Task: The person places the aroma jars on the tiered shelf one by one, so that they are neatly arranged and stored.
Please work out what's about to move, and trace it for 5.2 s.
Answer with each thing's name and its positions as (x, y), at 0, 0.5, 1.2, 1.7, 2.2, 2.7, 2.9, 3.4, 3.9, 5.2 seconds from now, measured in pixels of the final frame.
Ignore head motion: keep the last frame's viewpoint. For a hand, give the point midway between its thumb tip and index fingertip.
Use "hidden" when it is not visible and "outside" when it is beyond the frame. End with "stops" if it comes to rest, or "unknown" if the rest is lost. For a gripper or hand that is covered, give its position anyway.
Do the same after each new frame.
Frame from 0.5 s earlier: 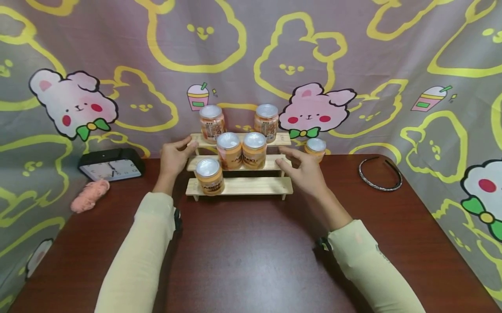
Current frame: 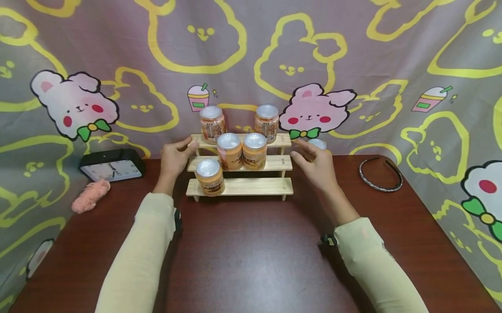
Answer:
orange aroma jar with silver lid: (315, 150) (315, 150) (315, 150) (315, 150) (315, 150) (313, 155) (314, 155) (313, 156) (312, 155) (303, 159)
right hand: (294, 146) (306, 137) (306, 130) (306, 132) (311, 138) (313, 143) (313, 144) (312, 144) (313, 142) (301, 146)

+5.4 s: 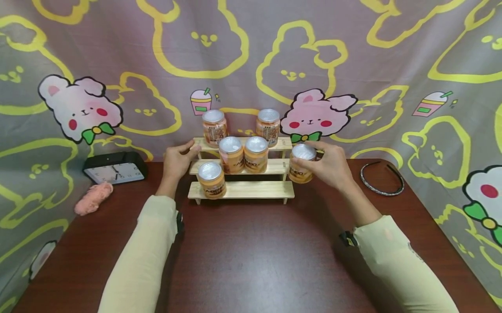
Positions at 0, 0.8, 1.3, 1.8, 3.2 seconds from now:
orange aroma jar with silver lid: (301, 163) (283, 173) (276, 177) (275, 178) (273, 180)
right hand: (298, 152) (279, 164) (272, 169) stops

